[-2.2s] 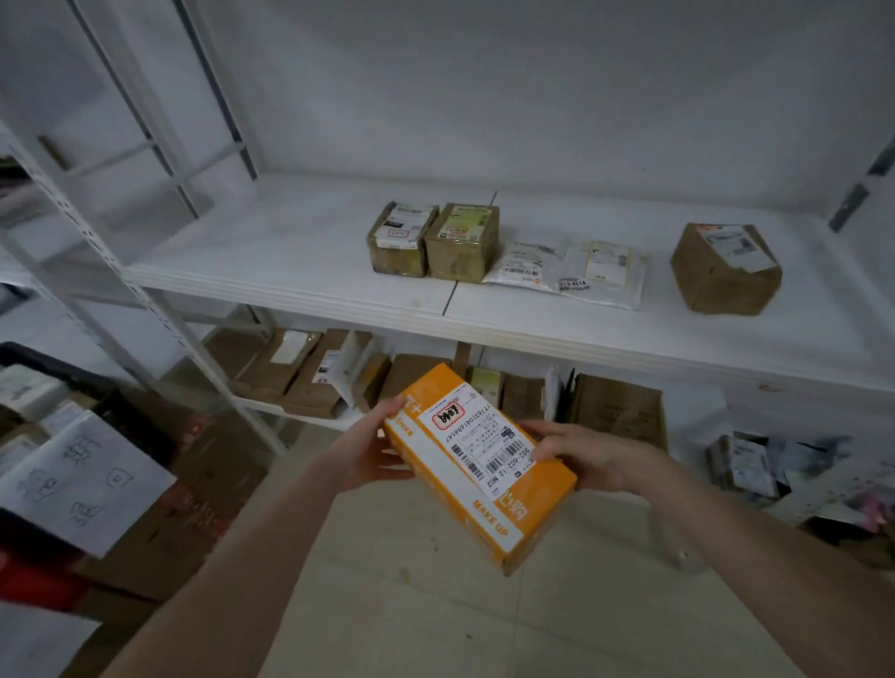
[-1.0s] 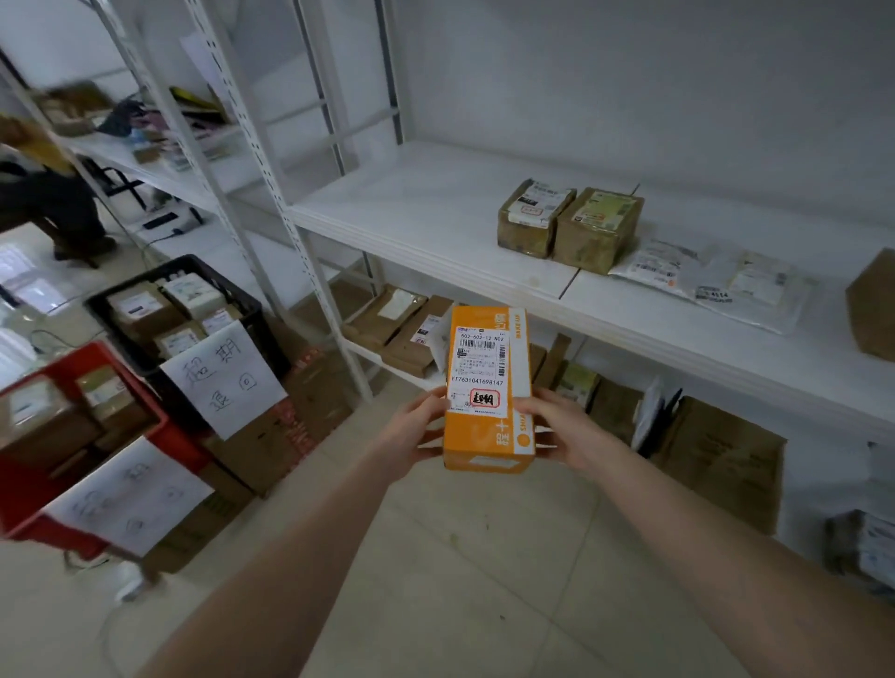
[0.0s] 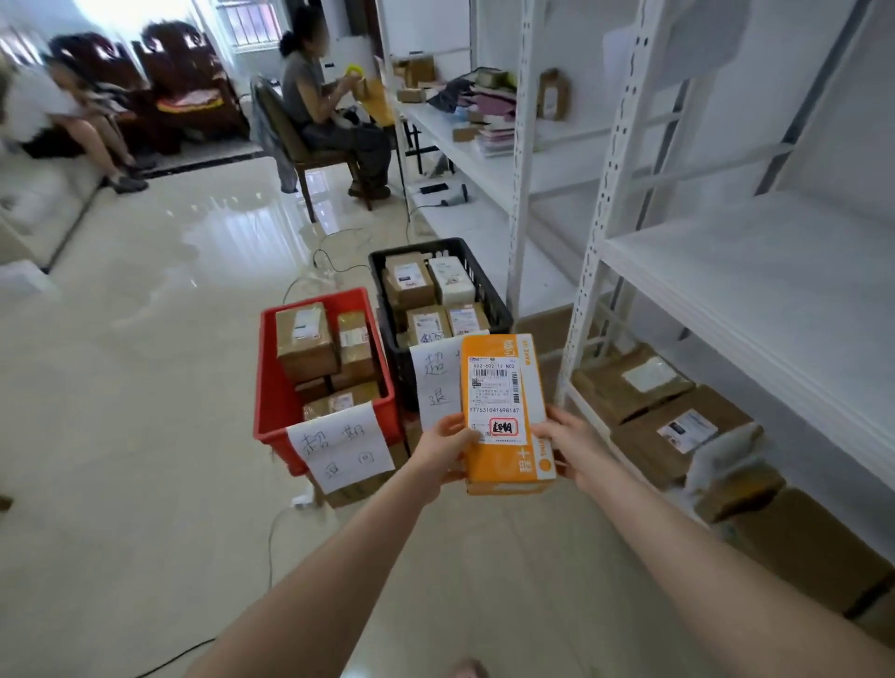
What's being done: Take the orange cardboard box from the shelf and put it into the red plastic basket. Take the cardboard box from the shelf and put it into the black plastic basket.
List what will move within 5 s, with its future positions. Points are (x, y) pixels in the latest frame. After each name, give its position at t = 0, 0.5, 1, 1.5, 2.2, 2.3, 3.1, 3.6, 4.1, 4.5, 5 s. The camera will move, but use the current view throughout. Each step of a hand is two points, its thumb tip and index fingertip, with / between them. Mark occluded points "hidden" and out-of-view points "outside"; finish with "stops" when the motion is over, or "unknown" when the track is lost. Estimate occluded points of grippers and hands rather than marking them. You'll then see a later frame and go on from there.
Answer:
orange cardboard box: (503, 412) (380, 334) (335, 319) (297, 351) (291, 380) (292, 378) (288, 345) hidden hidden hidden hidden
left hand: (480, 435)/(471, 420) (374, 367)/(371, 364) (326, 345)/(325, 347) (286, 377)/(290, 377) (297, 407)/(302, 392) (297, 406)/(304, 392) (389, 343)/(407, 329) (490, 389)/(521, 382) (732, 615)/(801, 639) outside outside
right hand: (529, 430)/(530, 407) (411, 358)/(421, 347) (355, 338)/(365, 338) (318, 373)/(328, 370) (315, 404)/(324, 399) (323, 401)/(332, 394) (411, 354)/(428, 341) (522, 432)/(555, 420) outside outside outside

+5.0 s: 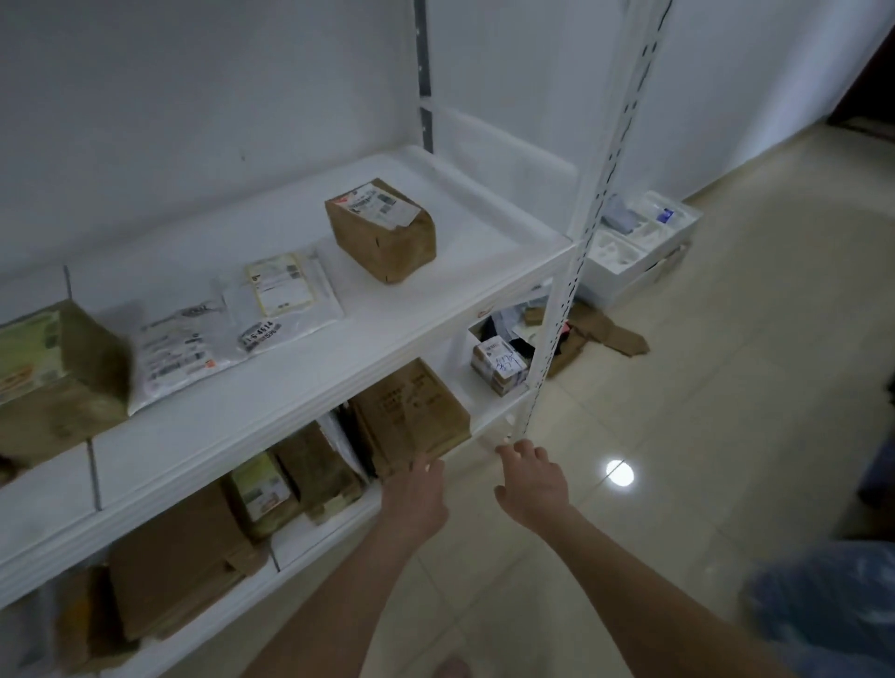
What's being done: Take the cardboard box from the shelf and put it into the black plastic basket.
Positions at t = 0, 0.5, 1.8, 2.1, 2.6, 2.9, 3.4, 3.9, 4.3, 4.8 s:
large flat cardboard box: (410, 417) (410, 417) (465, 426) (481, 406) (473, 402) (496, 429) (484, 435) (478, 436) (493, 455) (497, 483)
left hand: (434, 498)/(439, 465) (458, 461)/(437, 438) (441, 469)/(426, 459) (450, 459)/(441, 440) (418, 441)/(434, 440) (448, 471)/(439, 449) (441, 467)/(429, 466) (442, 485)/(431, 486) (405, 441)/(345, 458) (470, 469)/(402, 452)
right hand: (497, 483)/(499, 447) (500, 435)/(495, 409) (501, 421)/(496, 413) (516, 391)/(512, 381) (546, 391)/(526, 386) (538, 388)/(527, 393) (534, 385)/(531, 406) (542, 430)/(531, 419) (544, 418)/(531, 406) (516, 415)/(505, 413)

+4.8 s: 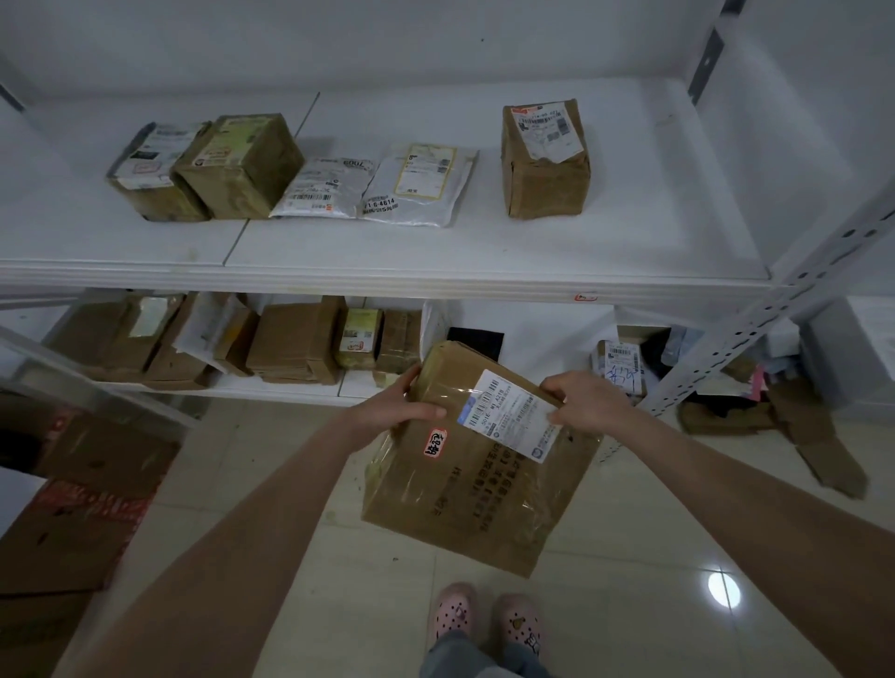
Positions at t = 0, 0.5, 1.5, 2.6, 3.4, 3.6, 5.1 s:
large flat cardboard box: (482, 456) (456, 410) (455, 395) (256, 437) outside outside outside
left hand: (451, 420)/(427, 370) (414, 392)/(382, 391) (391, 417)/(383, 404) (224, 504)/(222, 494) outside outside outside
right hand: (546, 415)/(539, 406) (521, 419)/(568, 404) (528, 430)/(528, 425) (352, 417)/(354, 391) outside outside outside

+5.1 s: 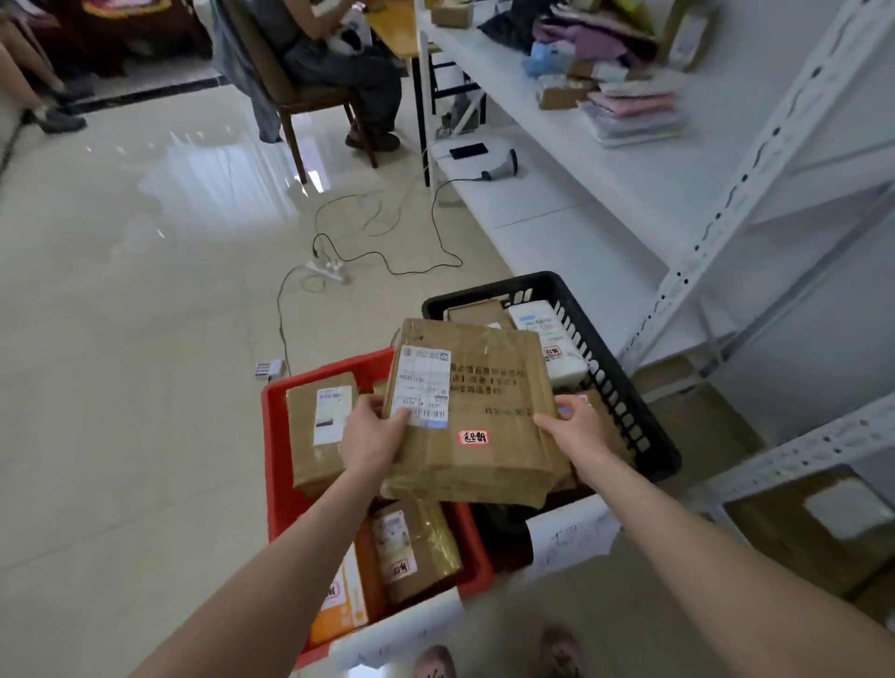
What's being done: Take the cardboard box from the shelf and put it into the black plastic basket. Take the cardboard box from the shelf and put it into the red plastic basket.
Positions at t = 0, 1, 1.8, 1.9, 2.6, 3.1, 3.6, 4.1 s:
large flat cardboard box: (468, 411) (585, 407) (597, 416) (605, 414) (627, 465) hidden hidden hidden
left hand: (407, 404)/(390, 400) (525, 444)/(494, 428) (568, 460)/(564, 431) (582, 465)/(581, 433) outside outside unknown
right hand: (534, 414)/(550, 400) (615, 423)/(613, 384) (632, 461)/(634, 426) (647, 473)/(658, 436) outside outside unknown

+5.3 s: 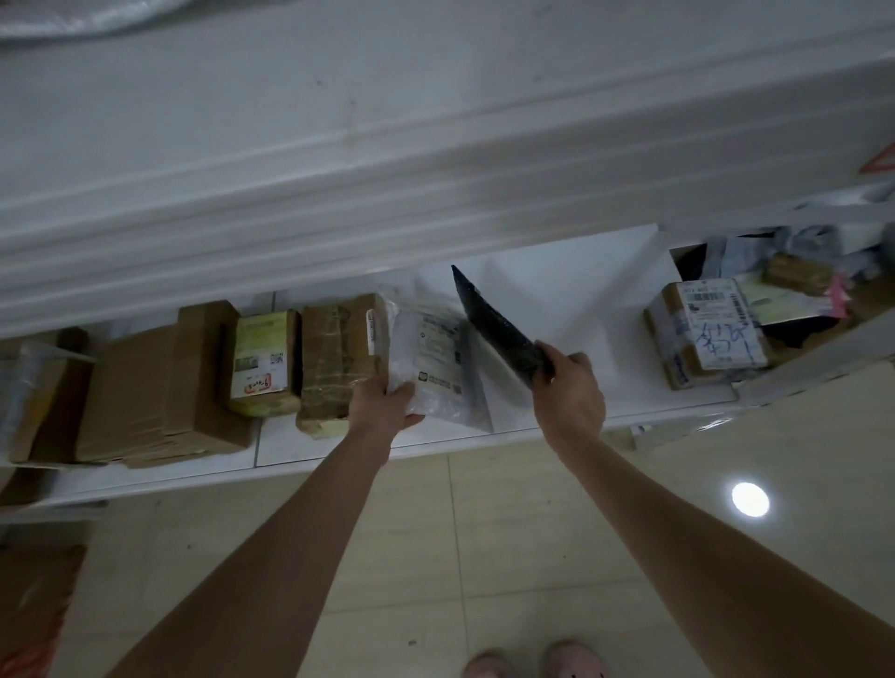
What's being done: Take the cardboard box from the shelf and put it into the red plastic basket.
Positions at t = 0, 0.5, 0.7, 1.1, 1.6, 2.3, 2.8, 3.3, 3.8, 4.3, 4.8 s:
small taped cardboard box: (340, 363) (340, 363) (340, 363) (340, 363) (340, 363) (373, 412) (365, 422) (308, 505) (243, 554) outside outside
black plastic mailer: (501, 328) (554, 367) (557, 363) (578, 341) (578, 329) stops
white plastic mailer: (431, 361) (458, 384) (461, 379) (471, 356) (473, 340) stops
left hand: (409, 387)/(404, 380) (421, 426)/(415, 424) (430, 431)/(409, 408) (475, 418)/(478, 371) (447, 406)/(456, 353) (332, 435)/(312, 428) (313, 473)/(308, 428) (159, 484)/(216, 490) (122, 657)/(146, 559) outside outside
right hand: (545, 363)/(539, 338) (549, 429)/(544, 382) (552, 431)/(533, 378) (567, 404)/(554, 358) (530, 391)/(538, 341) (376, 431)/(403, 420) (368, 460)/(382, 415) (347, 478)/(337, 488) (258, 629)/(274, 531) outside/(59, 646) outside

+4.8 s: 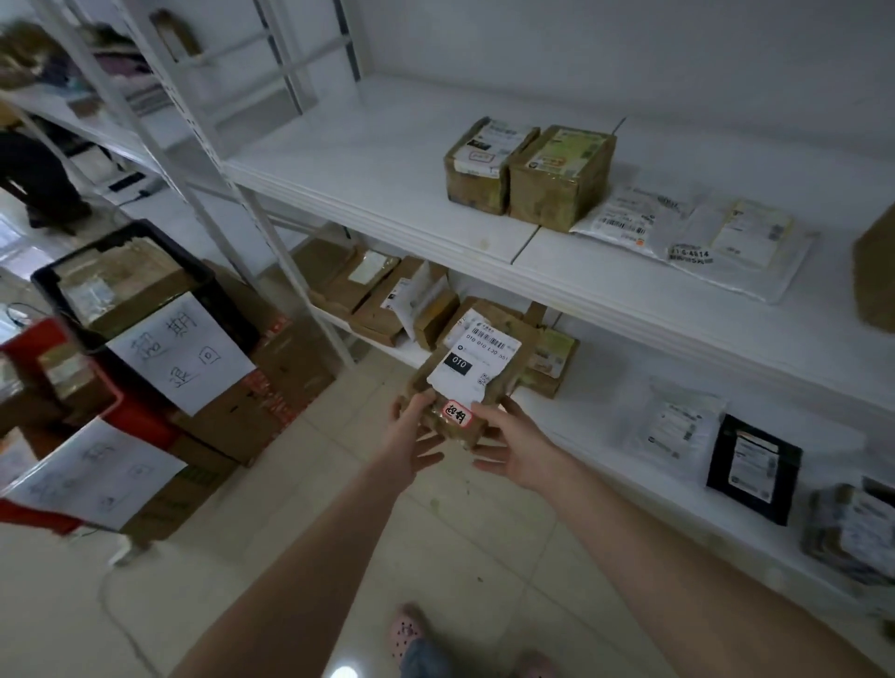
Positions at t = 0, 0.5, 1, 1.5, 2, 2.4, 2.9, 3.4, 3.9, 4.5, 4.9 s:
small taped cardboard box: (470, 369) (359, 349) (218, 335) (93, 334) (23, 382) (62, 411) (84, 420) (90, 418) (90, 418) hidden hidden
left hand: (437, 395)/(417, 396) (330, 374)/(330, 363) (187, 359)/(181, 354) (67, 354)/(64, 355) outside (34, 421)/(40, 424) (69, 438)/(82, 433) (57, 415)/(63, 398) (154, 368)/(176, 349) (336, 369)/(358, 351) (425, 379)/(446, 366)
right hand: (465, 407)/(477, 401) (381, 378)/(379, 358) (240, 356)/(234, 332) (116, 336)/(112, 315) (34, 370)/(46, 358) (66, 394)/(74, 394) (90, 420)/(100, 406) (82, 399)/(92, 381) (196, 360)/(211, 344) (376, 391)/(396, 379) (466, 408)/(489, 395)

